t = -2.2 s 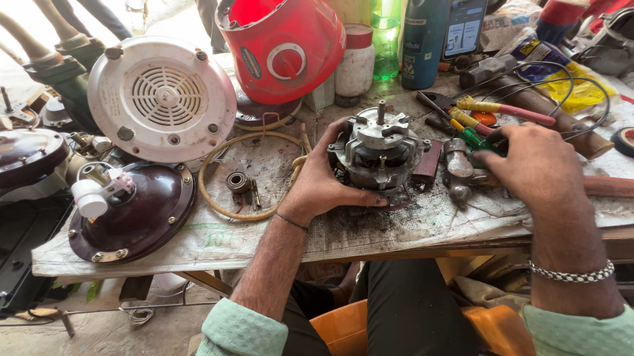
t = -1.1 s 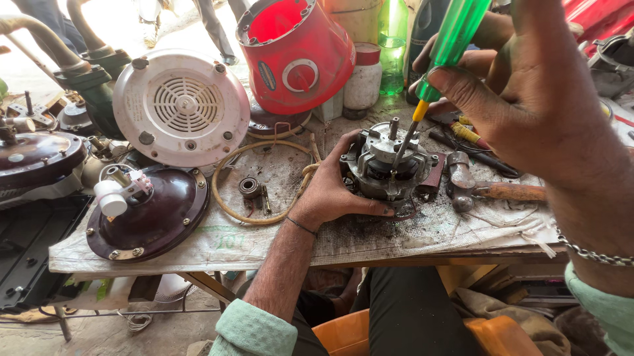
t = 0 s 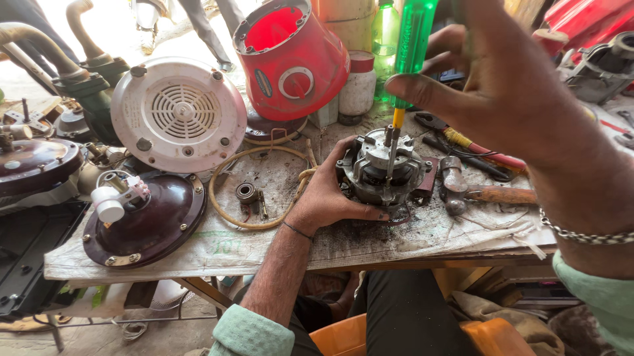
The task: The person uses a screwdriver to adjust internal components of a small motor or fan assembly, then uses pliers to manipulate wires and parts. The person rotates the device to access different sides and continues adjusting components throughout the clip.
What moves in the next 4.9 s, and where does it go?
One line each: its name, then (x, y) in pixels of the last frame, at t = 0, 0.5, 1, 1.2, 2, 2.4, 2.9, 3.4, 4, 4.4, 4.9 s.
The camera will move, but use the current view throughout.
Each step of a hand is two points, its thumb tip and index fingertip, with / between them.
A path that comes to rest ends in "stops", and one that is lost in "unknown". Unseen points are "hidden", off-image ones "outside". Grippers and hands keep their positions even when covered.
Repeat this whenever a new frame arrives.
green-handled screwdriver: (402, 103) (406, 107) (405, 107) (405, 107) (403, 109) (405, 110) (405, 113) (407, 111) (410, 114) stops
right hand: (400, 95)/outside (410, 93)/outside (406, 84)/outside (407, 90)/outside (408, 94)/outside (403, 96)/outside (399, 97)/outside (403, 97)/outside (414, 106)/outside (405, 103)/outside (408, 106)/(393, 6)

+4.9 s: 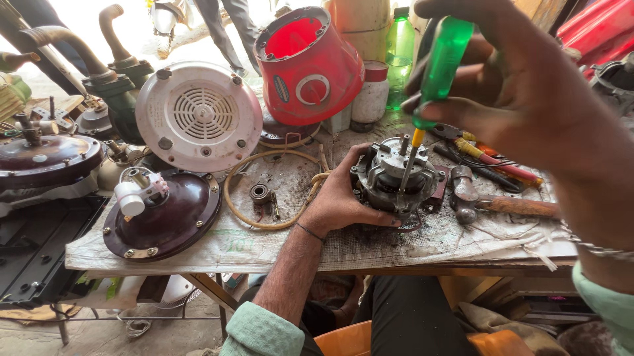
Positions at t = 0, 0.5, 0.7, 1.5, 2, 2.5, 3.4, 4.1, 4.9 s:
right hand: (422, 115)/(413, 19) (421, 117)/(417, 22) (415, 104)/(436, 10) (418, 113)/(419, 28) (420, 99)/outside (418, 106)/(445, 9) (419, 105)/(439, 7) (406, 123)/(393, 25) (399, 116)/(418, 7)

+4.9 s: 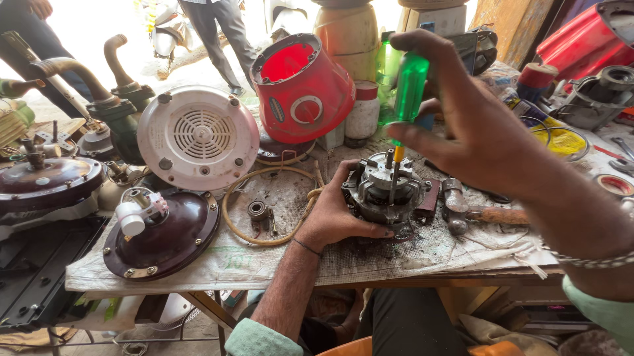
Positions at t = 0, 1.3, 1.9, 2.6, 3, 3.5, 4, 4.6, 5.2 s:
green-handled screwdriver: (401, 141) (404, 148) (404, 148) (409, 146) (328, 143) (293, 194) (257, 208) (491, 208) (463, 218)
metal electric motor: (386, 191) (389, 192) (391, 194) (391, 191) (382, 197) (391, 185) (391, 187) (354, 202) (361, 215)
long brass bolt: (272, 222) (272, 222) (272, 222) (272, 222) (272, 222) hidden hidden (433, 186) (404, 201)
left hand: (388, 233)/(369, 164) (389, 236)/(370, 165) (390, 238)/(373, 166) (390, 235)/(370, 165) (392, 232)/(369, 158) (390, 221)/(369, 162) (384, 233)/(363, 167) (364, 242)/(332, 180) (403, 235)/(330, 191)
right hand: (388, 134)/(399, 36) (403, 143)/(396, 58) (406, 137)/(398, 64) (409, 139)/(416, 58) (352, 168)/(317, 145) (270, 233)/(268, 229) (283, 217)/(283, 202) (458, 219)/(455, 204) (428, 224)/(426, 204)

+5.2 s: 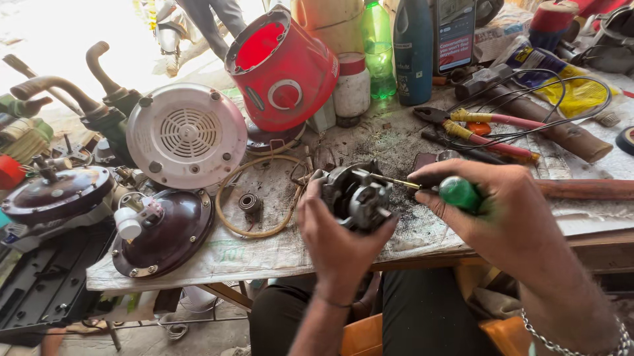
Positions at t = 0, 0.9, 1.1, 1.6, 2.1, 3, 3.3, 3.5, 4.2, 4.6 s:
green-handled screwdriver: (459, 194) (405, 231) (404, 230) (412, 208) (413, 208) (419, 196) (417, 199) (419, 195) (488, 228) (470, 241)
metal electric motor: (355, 198) (355, 204) (356, 202) (366, 196) (367, 196) (373, 190) (373, 191) (374, 193) (368, 195) (362, 200)
long brass bolt: (394, 181) (363, 209) (363, 208) (381, 203) (383, 201) (387, 191) (385, 193) (385, 194) (381, 200) (374, 208)
left hand: (400, 214)/(321, 176) (380, 227)/(318, 184) (383, 224)/(325, 187) (403, 210)/(336, 186) (399, 217)/(341, 183) (403, 214)/(341, 178) (403, 213)/(344, 177) (406, 216)/(342, 178) (393, 211)/(335, 182) (381, 217)/(327, 189)
right hand: (422, 203)/(418, 182) (403, 226)/(384, 209) (403, 227)/(383, 211) (402, 215)/(401, 204) (401, 217)/(406, 205) (401, 204)/(417, 197) (400, 203)/(411, 195) (404, 204)/(416, 197) (509, 237)/(566, 224) (507, 226)/(525, 209)

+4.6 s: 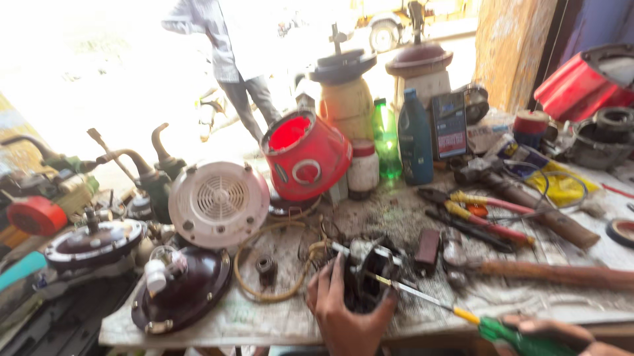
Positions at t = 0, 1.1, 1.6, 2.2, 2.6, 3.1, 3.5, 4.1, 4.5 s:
green-handled screwdriver: (485, 325) (498, 316) (495, 324) (491, 319) (496, 318) (498, 319) (493, 318) (505, 312) (507, 306)
long brass bolt: (383, 281) (388, 278) (384, 276) (383, 275) (388, 275) (389, 272) (387, 273) (395, 271) (398, 270)
left hand: (390, 289)/(338, 257) (395, 290)/(341, 256) (398, 289)/(342, 257) (396, 286)/(353, 266) (400, 288)/(356, 264) (401, 286)/(357, 263) (404, 287)/(357, 262) (409, 286)/(343, 258) (410, 285)/(346, 259)
right hand: (523, 310)/(539, 293) (554, 323)/(559, 310) (525, 353)/(537, 323) (513, 344)/(521, 305) (502, 337)/(506, 302) (502, 336)/(505, 304) (493, 337)/(509, 308) (510, 305)/(536, 326) (529, 322)/(527, 297)

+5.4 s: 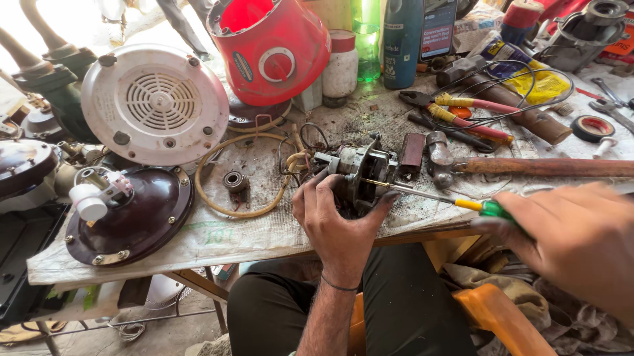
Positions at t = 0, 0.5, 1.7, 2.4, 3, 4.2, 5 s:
right hand: (484, 222)/(501, 201) (499, 220)/(502, 210) (492, 233)/(504, 193) (498, 233)/(501, 206) (489, 226)/(501, 187) (487, 226)/(498, 198) (485, 234)/(499, 195)

